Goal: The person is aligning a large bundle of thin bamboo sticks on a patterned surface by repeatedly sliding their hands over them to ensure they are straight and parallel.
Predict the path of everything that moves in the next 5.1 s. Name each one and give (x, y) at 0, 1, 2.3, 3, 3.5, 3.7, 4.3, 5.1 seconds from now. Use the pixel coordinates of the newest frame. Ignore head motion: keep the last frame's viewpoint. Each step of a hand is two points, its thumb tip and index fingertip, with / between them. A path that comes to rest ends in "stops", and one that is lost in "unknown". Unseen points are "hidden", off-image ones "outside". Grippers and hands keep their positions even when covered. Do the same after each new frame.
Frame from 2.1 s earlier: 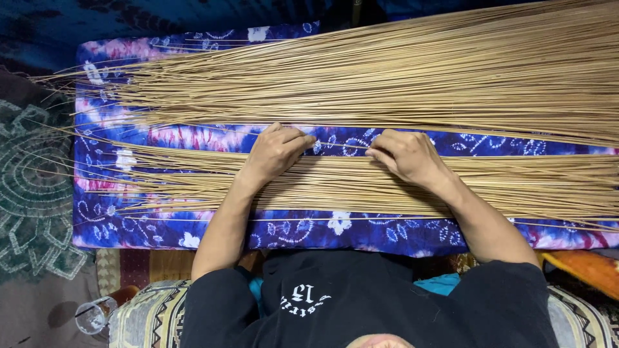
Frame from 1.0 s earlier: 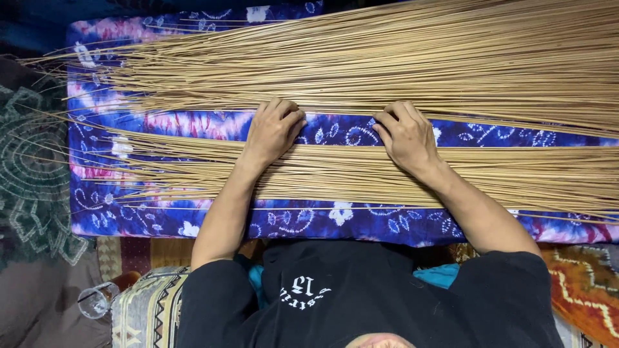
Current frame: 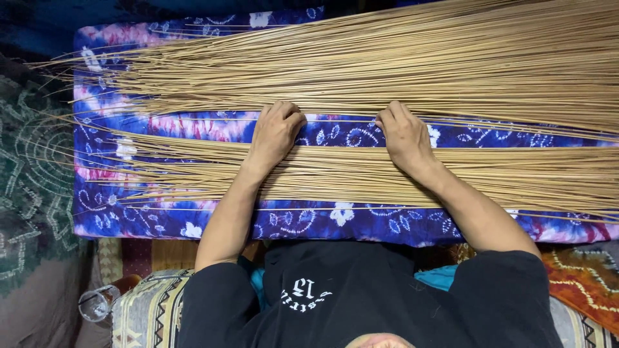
thin bamboo stick: hidden hidden hidden hidden (340, 111) (342, 116) (341, 146) hidden
left hand: (306, 122)/(302, 123) (291, 117)/(295, 111) (311, 124)/(310, 116) (293, 106)/(293, 106) (294, 106)/(295, 105) (309, 119)/(310, 116) (299, 147)/(298, 145) (312, 129)/(311, 124)
right hand: (375, 123)/(381, 123) (385, 119)/(392, 117) (374, 128)/(378, 127) (389, 108)/(394, 108) (392, 107)/(397, 107) (381, 119)/(385, 119) (366, 149)/(367, 145) (377, 124)/(382, 122)

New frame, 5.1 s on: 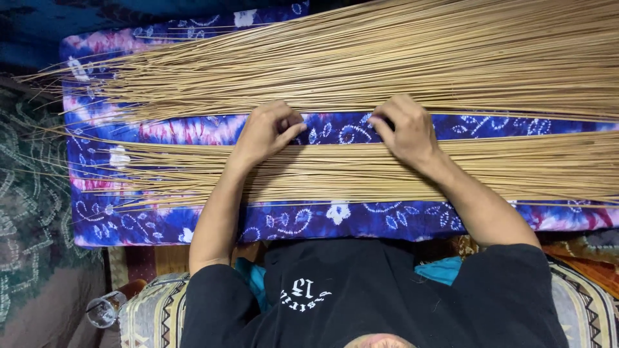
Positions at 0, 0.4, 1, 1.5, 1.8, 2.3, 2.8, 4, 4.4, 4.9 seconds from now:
thin bamboo stick: hidden hidden (344, 110) (341, 119) (334, 137) (329, 163) hidden hidden hidden hidden
left hand: (303, 129)/(302, 124) (323, 106)/(322, 103) (319, 104)/(317, 103) (307, 109)/(307, 110) (304, 139)/(306, 139) (300, 171)/(295, 169) (305, 124)/(304, 120) (304, 125)/(300, 120) (307, 124)/(303, 121) (303, 121)/(299, 118)
right hand: (370, 120)/(375, 118) (381, 107)/(385, 105) (378, 103)/(382, 101) (372, 112)/(377, 110) (361, 138)/(361, 138) (348, 167)/(352, 164) (370, 127)/(373, 122) (370, 121)/(376, 120) stops

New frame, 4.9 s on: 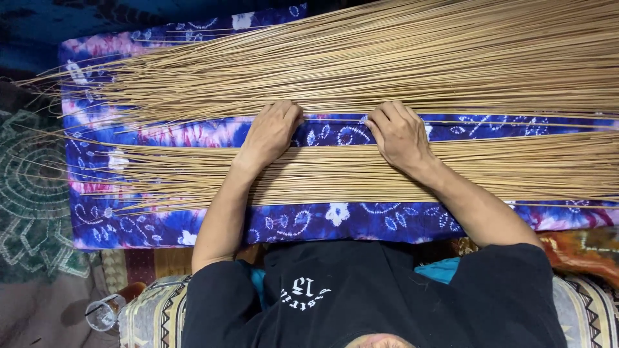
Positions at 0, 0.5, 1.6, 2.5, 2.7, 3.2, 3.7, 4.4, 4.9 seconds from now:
thin bamboo stick: hidden hidden hidden (341, 117) (342, 119) (339, 116) (339, 115) (333, 160) hidden
left hand: (301, 122)/(297, 120) (282, 117)/(283, 113) (309, 130)/(308, 121) (307, 122)/(308, 117) (307, 123)/(308, 118) (304, 119)/(305, 117) (297, 110)/(291, 104) (313, 166)/(311, 162) (320, 141)/(316, 133)
right hand: (366, 121)/(372, 121) (370, 120)/(372, 120) (371, 124)/(374, 121) (372, 120)/(378, 120) (373, 125)/(382, 122) (375, 123)/(382, 118) (376, 114)/(382, 115) (352, 161)/(353, 163) (351, 151)/(354, 149)

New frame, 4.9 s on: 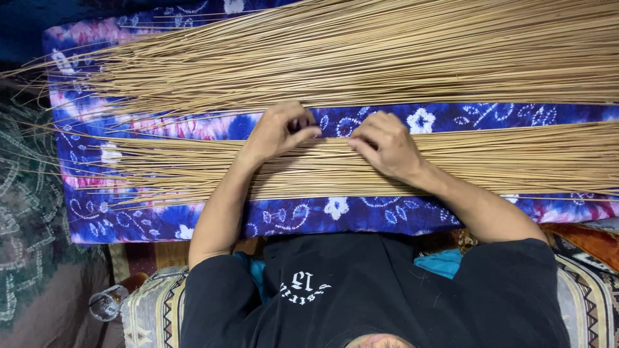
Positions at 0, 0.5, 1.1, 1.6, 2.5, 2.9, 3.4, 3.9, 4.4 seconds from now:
thin bamboo stick: hidden hidden hidden hidden hidden hidden (341, 105) (337, 107) (337, 139)
left hand: (319, 134)/(314, 125) (302, 102)/(301, 99) (296, 98)/(297, 94) (316, 110)/(309, 97) (304, 146)/(302, 141) (304, 112)/(305, 105) (304, 105)/(302, 103) (301, 105)/(295, 98) (310, 144)/(306, 145)
right hand: (350, 143)/(354, 141) (382, 99)/(383, 96) (377, 95)/(386, 91) (373, 105)/(375, 103) (352, 139)/(355, 136) (376, 103)/(380, 100) (377, 99)/(383, 98) (373, 107)/(378, 105) (361, 141)/(364, 139)

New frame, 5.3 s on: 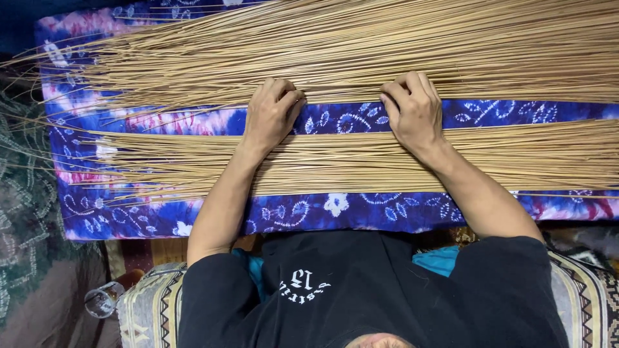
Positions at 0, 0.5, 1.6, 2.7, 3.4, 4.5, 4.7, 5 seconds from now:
thin bamboo stick: hidden (342, 100) (341, 105) (334, 152) hidden hidden hidden hidden
thin bamboo stick: hidden hidden hidden (339, 110) (343, 107) (342, 134) (339, 156) hidden
left hand: (303, 100)/(301, 97) (303, 99)/(301, 97) (292, 96)/(288, 92) (305, 157)/(306, 152) (300, 117)/(298, 115) (310, 140)/(310, 138) (313, 157)/(311, 155) (335, 151)/(330, 136)
right hand: (381, 94)/(385, 91) (382, 90)/(386, 90) (379, 98)/(382, 96) (358, 156)/(362, 152) (379, 105)/(387, 102) (363, 137)/(369, 136) (359, 152)/(364, 152) (406, 109)/(421, 105)

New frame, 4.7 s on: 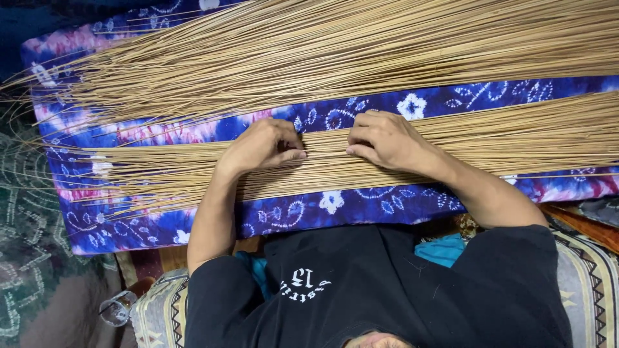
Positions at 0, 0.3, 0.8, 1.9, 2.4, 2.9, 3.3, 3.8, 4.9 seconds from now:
left hand: (302, 154)/(300, 153) (322, 147)/(317, 132) (378, 103)/(371, 94) (370, 101)/(367, 89) (370, 100)/(366, 89) (357, 83)/(347, 85) (358, 82)/(343, 88) (353, 89)/(346, 89) (311, 99)/(310, 93)
right hand: (349, 146)/(354, 146) (393, 98)/(409, 92) (419, 62)/(442, 62) (447, 34)/(447, 36) (432, 42)/(432, 45) outside outside outside (364, 89)/(367, 85)

